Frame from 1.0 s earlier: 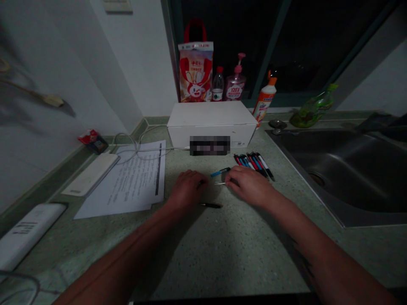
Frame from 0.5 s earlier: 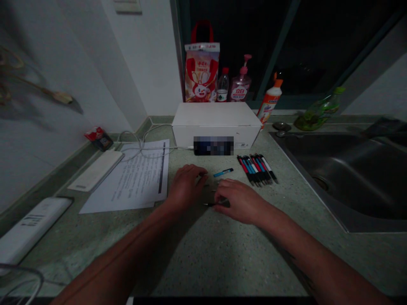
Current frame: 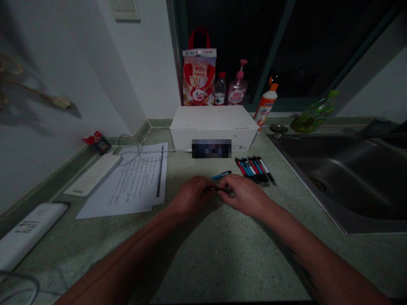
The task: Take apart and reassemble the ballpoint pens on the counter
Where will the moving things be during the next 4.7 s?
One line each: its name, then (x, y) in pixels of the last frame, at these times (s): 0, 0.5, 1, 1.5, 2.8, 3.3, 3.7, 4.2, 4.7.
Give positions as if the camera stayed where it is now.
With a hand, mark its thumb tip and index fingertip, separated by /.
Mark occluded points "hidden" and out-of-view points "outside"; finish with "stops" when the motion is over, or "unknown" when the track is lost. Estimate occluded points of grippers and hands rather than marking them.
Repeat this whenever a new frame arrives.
black pen grip section: (219, 188) (220, 184) (216, 183) (217, 182) (220, 194) (218, 186) (216, 184) (216, 182) (214, 182)
left hand: (211, 190)/(216, 192) (208, 186)/(213, 187) (207, 184)/(212, 184) (207, 185)/(212, 185) (201, 184)/(206, 186) (210, 187)/(210, 187) (211, 188)/(212, 188) (210, 185)/(210, 185) (209, 183)/(209, 184)
right hand: (221, 192)/(221, 191) (218, 188)/(215, 186) (216, 181)/(217, 188) (214, 185)/(213, 184) (218, 196)/(220, 195) (218, 188)/(219, 186) (219, 183)/(216, 185) stops

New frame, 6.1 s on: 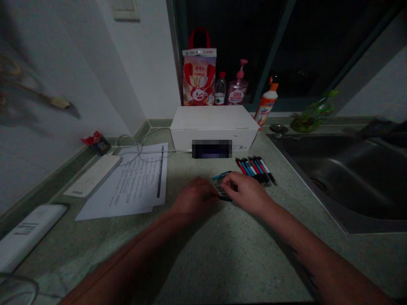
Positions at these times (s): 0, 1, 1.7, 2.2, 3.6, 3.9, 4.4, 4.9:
black pen grip section: (223, 198) (223, 214) stops
left hand: (214, 198)/(218, 199) (205, 189)/(206, 193) (206, 190)/(207, 194) (209, 190)/(212, 191) (205, 182)/(208, 183) (206, 182)/(211, 183) (207, 183)/(211, 179) (210, 192)/(210, 195)
right hand: (223, 185)/(223, 189) (226, 191)/(226, 194) (223, 191)/(224, 194) (222, 187)/(223, 186) (222, 181)/(220, 180) (219, 183)/(216, 182) (219, 184)/(215, 183) (226, 177)/(224, 176)

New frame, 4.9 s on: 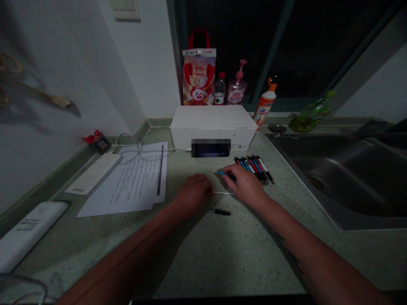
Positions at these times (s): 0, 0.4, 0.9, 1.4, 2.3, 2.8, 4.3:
black pen grip section: (221, 212) (221, 212) (221, 212) (221, 212) (204, 176) (200, 172) (207, 182)
thin white pen refill: (222, 193) (222, 191) (214, 171) (212, 178) (218, 169) (214, 171) hidden
left hand: (209, 190)/(209, 193) (206, 186)/(207, 189) (200, 174)/(204, 176) (205, 180)/(209, 179) (203, 178)/(206, 177) (198, 174)/(203, 174) (208, 184)/(211, 184)
right hand: (224, 175)/(222, 175) (226, 174)/(223, 172) (231, 171)/(225, 170) (223, 179)/(215, 178) (234, 174)/(220, 169) (232, 175)/(218, 172) (216, 185)/(213, 186)

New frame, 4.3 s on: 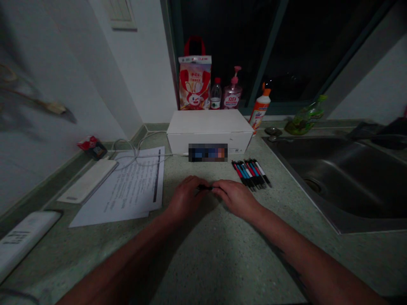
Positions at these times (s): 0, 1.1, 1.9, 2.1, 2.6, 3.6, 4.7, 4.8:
black pen grip section: (205, 187) (204, 183) (205, 185) (206, 185) (203, 179) (208, 186) (222, 205) (222, 205)
left hand: (205, 189)/(209, 189) (204, 186)/(204, 186) (204, 187)/(205, 187) (204, 185)/(205, 187) (199, 182)/(201, 181) (205, 190)/(206, 190) (221, 213)/(220, 212) (221, 213)/(220, 212)
right hand: (214, 190)/(211, 191) (215, 188)/(212, 188) (215, 189)/(212, 187) (216, 188)/(212, 187) (220, 178)/(220, 179) (227, 166)/(227, 164) (220, 174)/(223, 170) (220, 174)/(223, 169)

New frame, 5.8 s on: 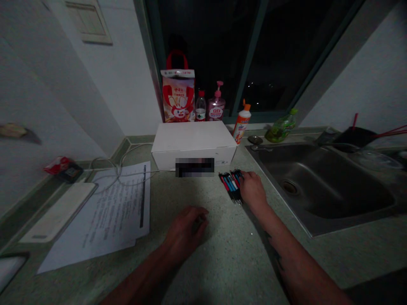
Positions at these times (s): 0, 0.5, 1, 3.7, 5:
bunch of ballpoint pens: (234, 186) (233, 180) (236, 178) (168, 196) (135, 200)
left hand: (202, 222)/(207, 216) (204, 223)/(208, 219) (207, 226)/(212, 222) (177, 197)/(173, 196) (136, 203)/(131, 204)
right hand: (242, 177)/(241, 172) (231, 185)/(236, 175) (243, 183)/(242, 174) (194, 214)/(188, 189) (190, 215)/(185, 191)

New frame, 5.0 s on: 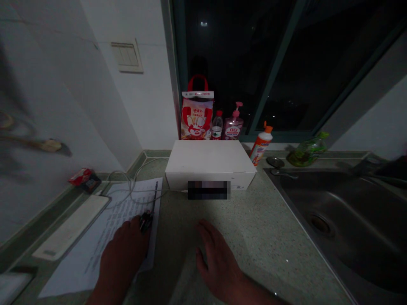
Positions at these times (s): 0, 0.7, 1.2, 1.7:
green dish soap bottle: (307, 152) (307, 152) (306, 153) (328, 158)
right hand: (200, 251)/(198, 224) (316, 150)/(313, 144) (314, 136)/(317, 133) (339, 138)/(356, 142)

